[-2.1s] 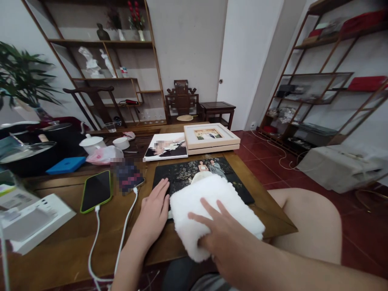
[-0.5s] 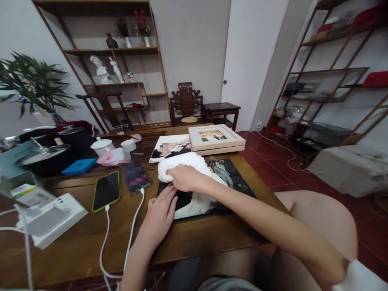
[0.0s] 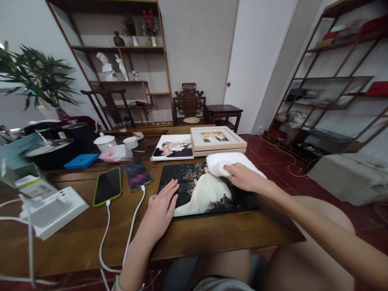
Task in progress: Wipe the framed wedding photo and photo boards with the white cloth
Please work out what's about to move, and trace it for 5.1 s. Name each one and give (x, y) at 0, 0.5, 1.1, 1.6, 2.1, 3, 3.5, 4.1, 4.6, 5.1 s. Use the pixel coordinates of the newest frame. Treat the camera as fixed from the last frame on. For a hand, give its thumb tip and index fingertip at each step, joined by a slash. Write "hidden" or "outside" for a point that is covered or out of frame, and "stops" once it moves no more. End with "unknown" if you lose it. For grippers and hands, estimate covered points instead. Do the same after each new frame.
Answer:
white fluffy cloth: (233, 166) (235, 186) (237, 176) (226, 166) (251, 208) (228, 203) (209, 163) (211, 185) (208, 187) (233, 174)
right hand: (235, 176)/(227, 179) (242, 207)/(231, 210) (243, 194)/(232, 195) (227, 175)/(218, 177) (257, 235)/(238, 236) (235, 236)/(212, 230) (204, 173)/(195, 174) (207, 203)/(194, 203) (202, 214)/(188, 206) (231, 186)/(221, 187)

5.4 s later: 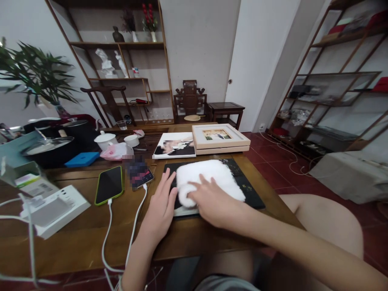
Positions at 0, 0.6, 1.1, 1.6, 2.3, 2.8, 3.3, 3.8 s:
white fluffy cloth: (207, 181) (226, 180) (182, 164) (232, 162) (235, 173) (243, 178) (230, 167) (251, 208)
left hand: (175, 189)/(175, 174) (180, 195)/(184, 183) (182, 195)/(186, 187) (182, 194)/(186, 186) (179, 194)/(182, 184) stops
right hand: (202, 203)/(188, 201) (229, 197)/(218, 200) (172, 174)/(170, 177) (232, 168)/(226, 172) (243, 190)/(233, 191) (251, 198)/(238, 199) (231, 181)/(222, 183) (254, 237)/(235, 235)

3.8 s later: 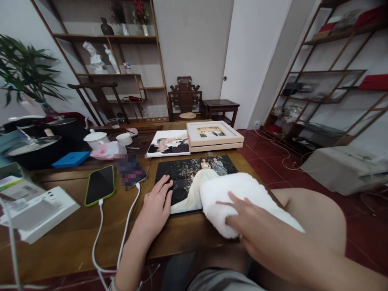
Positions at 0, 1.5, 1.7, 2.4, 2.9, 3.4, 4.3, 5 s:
white fluffy cloth: (242, 203) (208, 162) (217, 191) (198, 166) (211, 182) (190, 176) (179, 162) (231, 161)
left hand: (171, 191)/(174, 183) (170, 191)/(173, 180) (170, 191)/(174, 181) (170, 192)/(174, 181) (171, 192)/(174, 182) (164, 185)/(163, 169) (176, 194)/(179, 184) (171, 190)/(171, 179)
right hand: (245, 231)/(227, 230) (201, 174)/(192, 173) (212, 220)/(198, 216) (190, 179)/(182, 179) (206, 200)/(197, 201) (188, 194)/(178, 198) (169, 173)/(164, 175) (234, 171)/(227, 174)

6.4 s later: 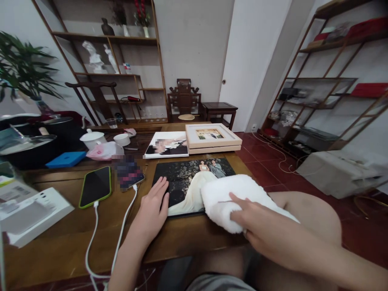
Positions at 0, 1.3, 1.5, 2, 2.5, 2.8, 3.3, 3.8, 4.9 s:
white fluffy cloth: (241, 202) (205, 161) (205, 182) (196, 166) (202, 197) (213, 183) (189, 184) (214, 171) (227, 161)
left hand: (169, 193)/(171, 183) (168, 194)/(169, 183) (168, 194)/(169, 183) (168, 194)/(169, 183) (167, 196)/(171, 183) (168, 194)/(170, 183) (164, 192)/(162, 171) (169, 195)/(170, 180) (166, 192)/(169, 182)
right hand: (249, 227)/(234, 232) (201, 170)/(192, 171) (201, 205)/(189, 205) (190, 177)/(183, 179) (195, 230)/(181, 224) (211, 203)/(196, 200) (188, 207)/(174, 209) (210, 182)/(201, 184) (228, 170)/(221, 172)

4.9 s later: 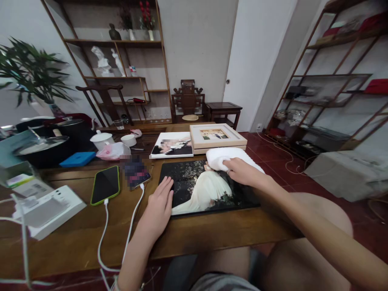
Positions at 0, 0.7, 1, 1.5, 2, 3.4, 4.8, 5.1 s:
white fluffy cloth: (232, 161) (235, 173) (226, 159) (237, 195) (221, 170) (202, 170) (191, 188) (212, 194)
left hand: (173, 191)/(175, 181) (173, 193)/(176, 183) (172, 192)/(175, 183) (172, 192)/(176, 183) (172, 192)/(176, 183) (172, 193)/(178, 183) (159, 186)/(159, 169) (175, 191)/(174, 177)
right hand: (233, 170)/(226, 172) (238, 186)/(229, 188) (227, 165)/(221, 168) (243, 219)/(231, 222) (219, 182)/(210, 184) (194, 181)/(187, 182) (187, 210)/(177, 216) (215, 215)/(206, 221)

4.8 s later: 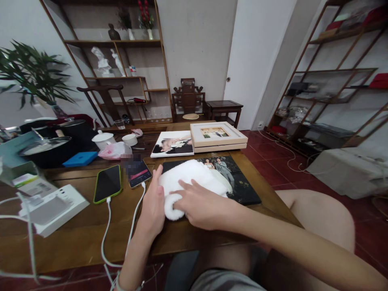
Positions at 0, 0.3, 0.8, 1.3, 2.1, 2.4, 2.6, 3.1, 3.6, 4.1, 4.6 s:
white fluffy cloth: (192, 186) (212, 191) (183, 162) (230, 164) (195, 193) (220, 160) (304, 90) (254, 186) (271, 151) (242, 178) (240, 176)
dark wedding photo board with white back: (206, 183) (206, 183) (206, 183) (206, 183) (206, 191) (198, 169) (245, 129) (217, 167) (197, 191) (203, 195) (202, 193)
left hand: (160, 184)/(160, 167) (176, 189)/(175, 175) (177, 191)/(182, 181) (176, 190)/(176, 178) (126, 184)/(142, 169) (162, 183)/(167, 173) (185, 190)/(180, 179) (173, 182)/(169, 179) (153, 185)/(155, 179) (160, 186)/(160, 181) (176, 196)/(164, 181)
right hand: (188, 208)/(177, 213) (215, 212)/(206, 218) (175, 169)/(170, 173) (228, 175)/(218, 175) (181, 222)/(182, 222) (218, 187)/(218, 194) (262, 126)/(268, 121) (268, 145)/(262, 144) (276, 168)/(279, 177) (243, 193)/(241, 200) (254, 197)/(239, 199)

